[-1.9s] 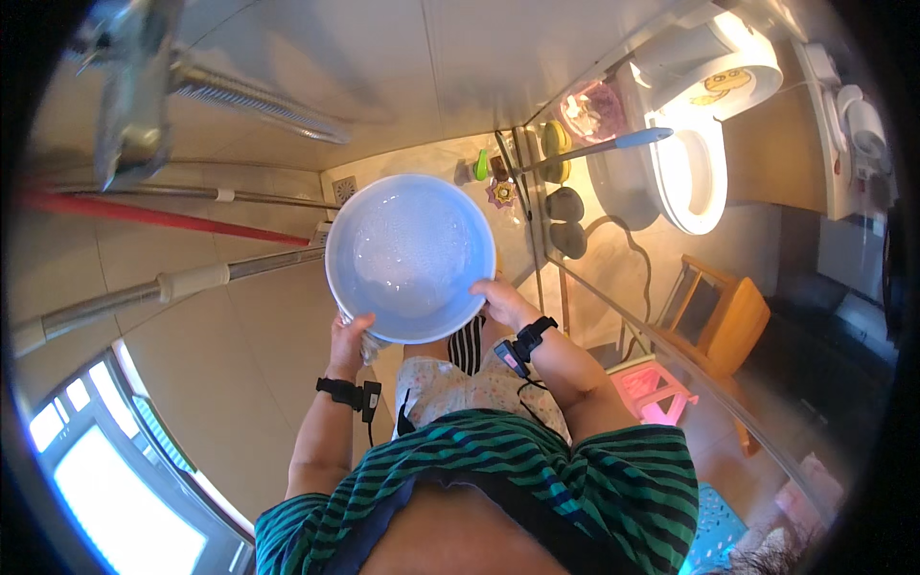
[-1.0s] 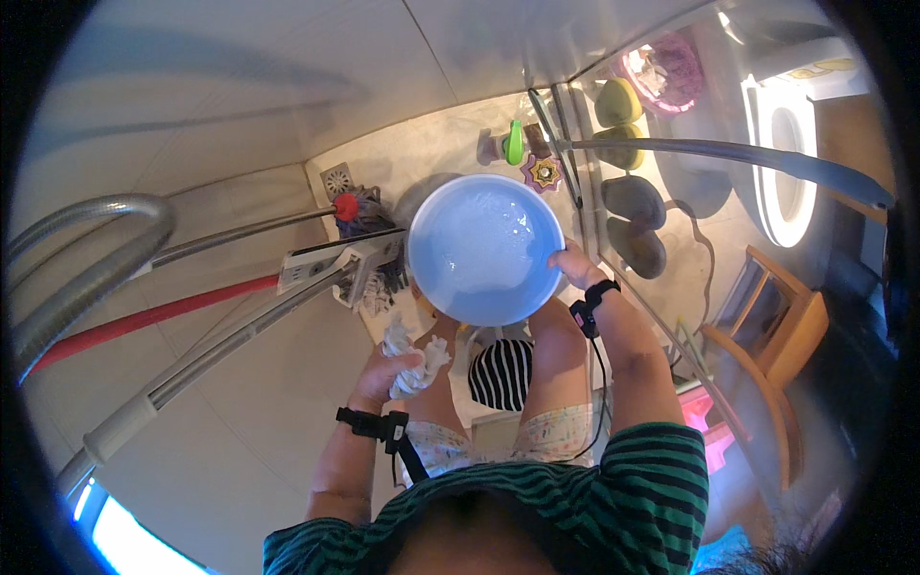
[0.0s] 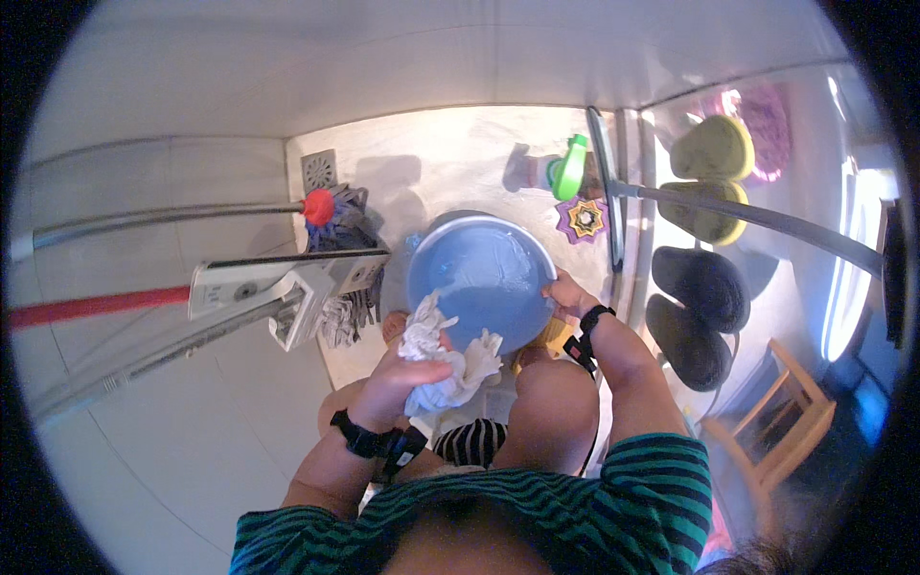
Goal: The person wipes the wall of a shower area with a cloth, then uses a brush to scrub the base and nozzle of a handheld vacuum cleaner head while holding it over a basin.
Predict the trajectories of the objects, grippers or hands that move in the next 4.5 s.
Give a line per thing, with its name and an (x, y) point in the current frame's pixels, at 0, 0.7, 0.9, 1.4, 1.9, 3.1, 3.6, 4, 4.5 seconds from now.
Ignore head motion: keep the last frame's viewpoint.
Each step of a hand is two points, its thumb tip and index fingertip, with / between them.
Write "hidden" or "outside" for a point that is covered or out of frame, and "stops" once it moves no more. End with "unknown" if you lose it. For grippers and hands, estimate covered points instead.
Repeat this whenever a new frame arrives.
crumpled white cloth wad: (446, 359) (421, 440) (416, 460) (395, 469) (386, 472) (374, 367) (376, 327) (371, 339) (380, 333)
small white cloth scrap: hidden hidden hidden hidden (428, 467) (456, 267) hidden hidden hidden
left hand: (447, 365)/(448, 339) (422, 433)/(422, 389) (413, 451)/(412, 419) (391, 467)/(389, 448) (365, 462)/(360, 454) (366, 343)/(368, 325) (382, 323)/(381, 283) (379, 337)/(375, 305) (396, 338)/(390, 306)
right hand: (542, 295)/(530, 262) (571, 264)/(574, 231) (536, 376)/(532, 338) (441, 417)/(431, 398) (448, 474)/(447, 464) (461, 259)/(448, 247) (515, 225)/(546, 202) (542, 176)/(589, 146) (553, 141)/(585, 115)

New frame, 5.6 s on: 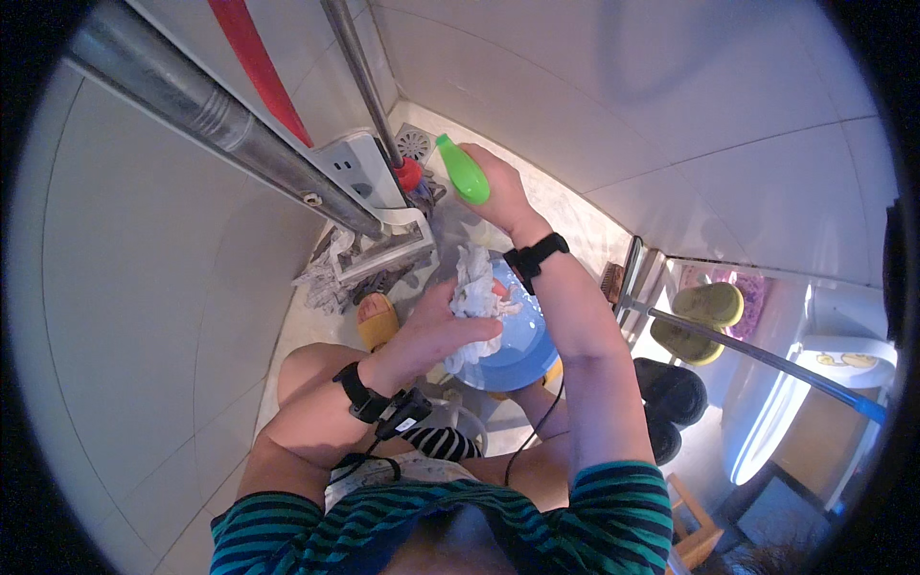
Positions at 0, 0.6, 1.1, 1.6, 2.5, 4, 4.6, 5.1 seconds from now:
crumpled white cloth wad: (477, 305) (477, 311) (522, 395) (526, 448) (517, 470) hidden (545, 504) (555, 424)
spray bottle with green trigger: (469, 184) (590, 271) (548, 296) (392, 326) (313, 422) (324, 460) (399, 445) (615, 253)
left hand: (496, 322)/(500, 290) (497, 324)/(501, 291) (501, 425)/(514, 398) (499, 465)/(518, 443) (529, 515)/(554, 492) (560, 503)/(579, 487) (523, 517)/(535, 498) (534, 458)/(538, 429)
right hand: (457, 187)/(456, 146) (578, 265)/(590, 238) (536, 290)/(529, 249) (367, 316)/(354, 279) (307, 437)/(289, 427) (320, 478)/(305, 475) (372, 459)/(316, 441) (595, 240)/(632, 201)

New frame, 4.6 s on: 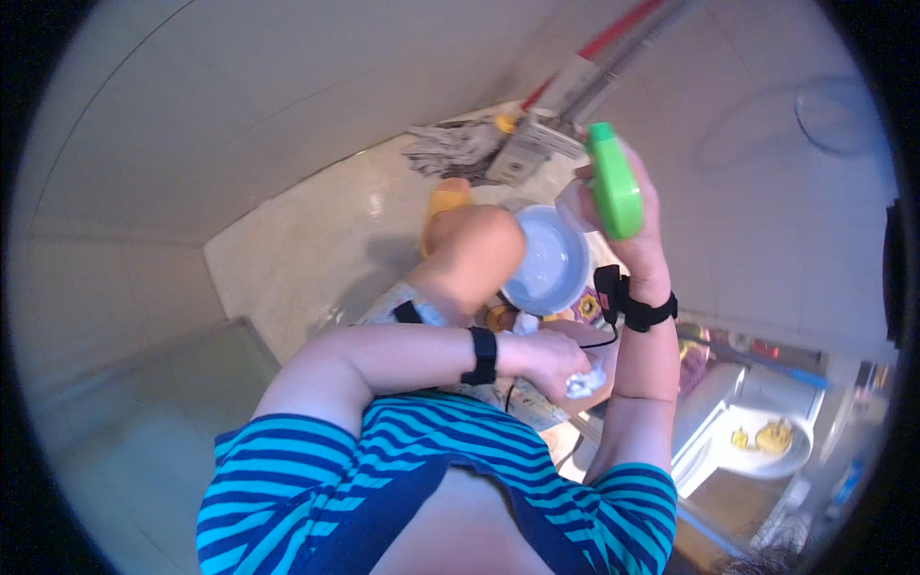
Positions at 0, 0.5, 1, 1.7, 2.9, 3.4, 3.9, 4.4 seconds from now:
crumpled white cloth wad: (582, 379) (614, 304) (605, 233) (596, 215) (594, 226) (596, 243) (605, 238) (600, 234)
spray bottle with green trigger: (601, 194) (647, 254) (620, 253) (598, 257) (615, 323) (708, 317) (724, 403) (594, 358)
left hand: (553, 393)/(567, 377) (594, 322)/(597, 307) (607, 258)/(604, 252) (591, 233)/(599, 223) (585, 242)/(596, 234) (587, 259)/(602, 254) (602, 259)/(613, 253) (593, 252)/(603, 243)
right hand: (585, 187)/(599, 136) (647, 233)/(673, 228) (621, 238)/(648, 245) (599, 285)/(620, 280) (605, 322)/(615, 321) (696, 326)/(718, 312) (684, 438)/(719, 403) (572, 356)/(594, 360)

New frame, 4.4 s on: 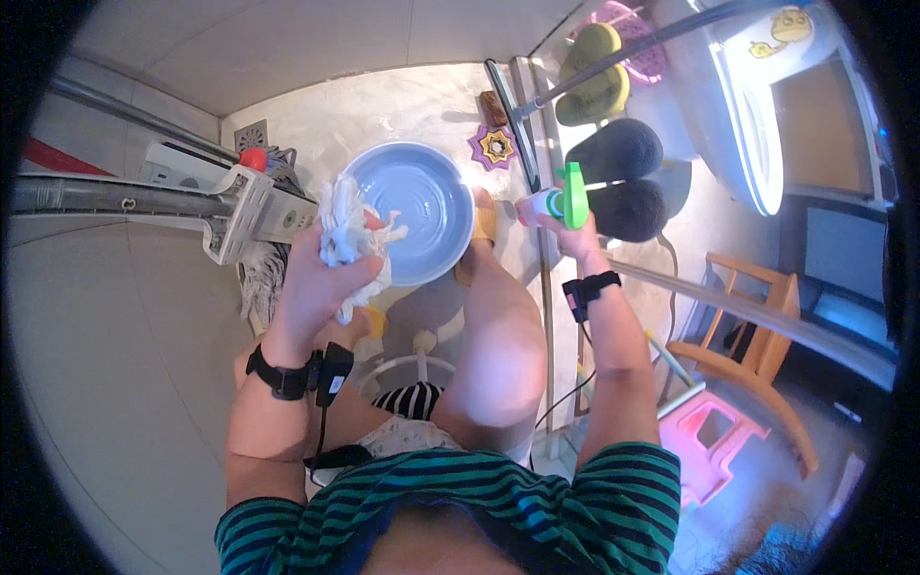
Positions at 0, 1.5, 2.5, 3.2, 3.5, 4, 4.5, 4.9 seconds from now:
crumpled white cloth wad: (355, 237) (333, 216) hidden (312, 209) (324, 200) (333, 193) (342, 187) (325, 184)
spray bottle with green trigger: (553, 204) (534, 194) stops
brown wooden scrub brush: (492, 109) (393, 91) (338, 87) (357, 81) (485, 79) (485, 82) (467, 94) (467, 94)
left hand: (376, 267)/(372, 227) (353, 242)/(347, 212) unknown
right hand: (538, 217)/(558, 184) (411, 105)/(400, 97) (348, 98)/(348, 91) (366, 96)/(355, 88) (488, 89)/(482, 76) (473, 94)/(475, 78) (515, 89)/(524, 83) (640, 65)/(678, 62)

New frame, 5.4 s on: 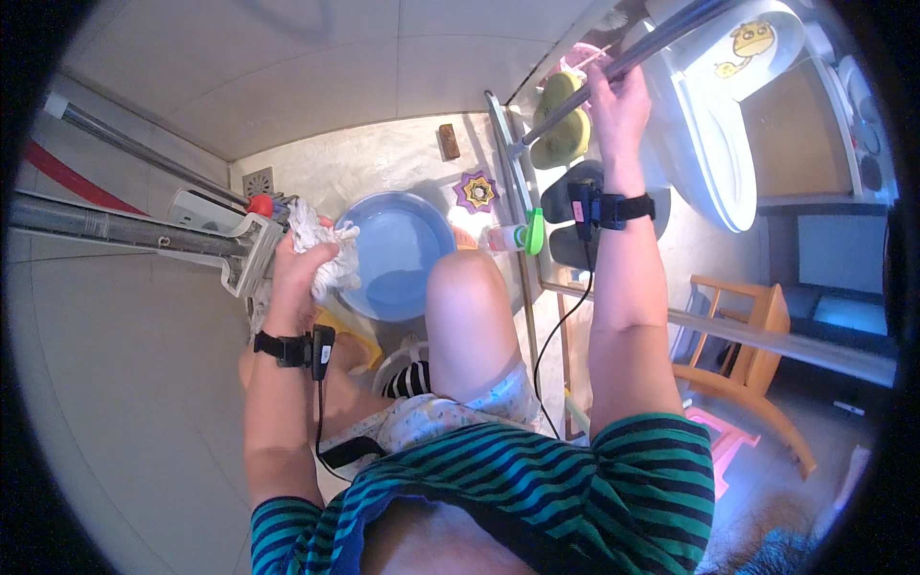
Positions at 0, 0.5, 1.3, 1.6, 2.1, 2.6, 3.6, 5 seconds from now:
crumpled white cloth wad: (323, 247) (329, 263) (356, 277) (355, 282) (349, 299) (359, 287) (357, 252) (300, 250)
purple and yellow star-shaped drain cover: (476, 191) (476, 191) (476, 191) (476, 191) (476, 191) (476, 191) (468, 187) (412, 187)
long floor squeegee with blue grip: (625, 62) (802, 347) (752, 435) (762, 347) (748, 243) (723, 271) stops
left hand: (336, 245)/(331, 221) (341, 259)/(335, 226) (360, 266)/(358, 231) (356, 273)/(353, 238) (350, 289)/(344, 255) (363, 279)/(359, 246) (361, 249)/(357, 225) (311, 253)/(299, 226)
right hand: (596, 65)/(606, 64) (841, 303)/(844, 297) (720, 396)/(723, 398) (707, 307)/(714, 310) (672, 238)/(680, 234) (611, 307)/(614, 306) (466, 194)/(481, 176) (421, 204)/(423, 194)

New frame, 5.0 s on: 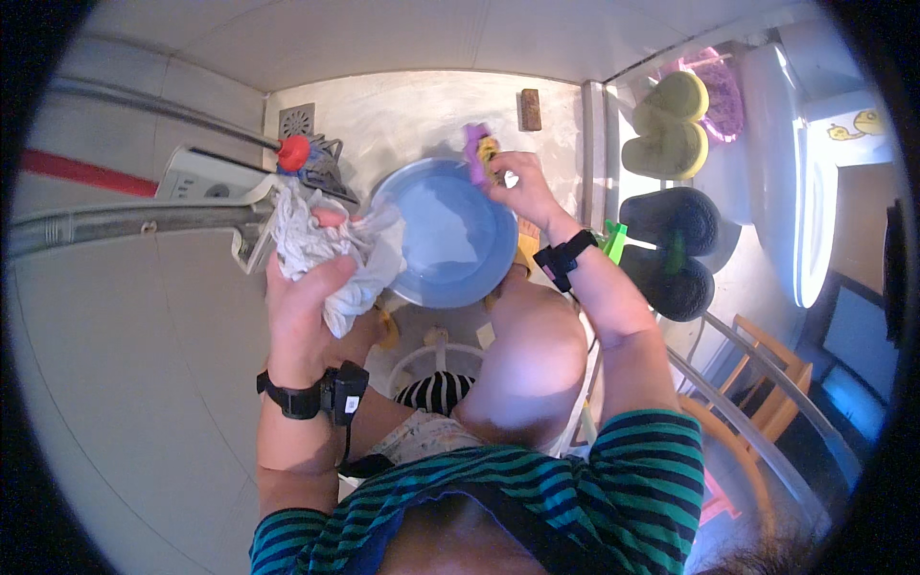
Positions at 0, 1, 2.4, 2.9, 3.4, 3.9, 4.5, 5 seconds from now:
crumpled white cloth wad: (336, 252) (298, 326) (344, 496) (363, 473) (360, 426) (342, 344) (212, 456) hidden
purple and yellow star-shaped drain cover: (482, 155) (445, 214) (447, 179) (439, 141) (442, 201) (455, 249) (433, 249) (348, 229)
left hand: (350, 259)/(338, 215) (309, 332)/(290, 291) (340, 506)/(310, 483) (366, 481)/(343, 454) (361, 428)/(339, 397) (366, 358)/(364, 313) (240, 492)/(239, 428) unknown
right hand: (492, 182)/(495, 170) (448, 215)/(446, 207) (434, 139)/(423, 143) (448, 122)/(449, 110) (448, 185)/(461, 167) (462, 254)/(468, 233) (433, 250)/(435, 231) (405, 172)/(424, 124)

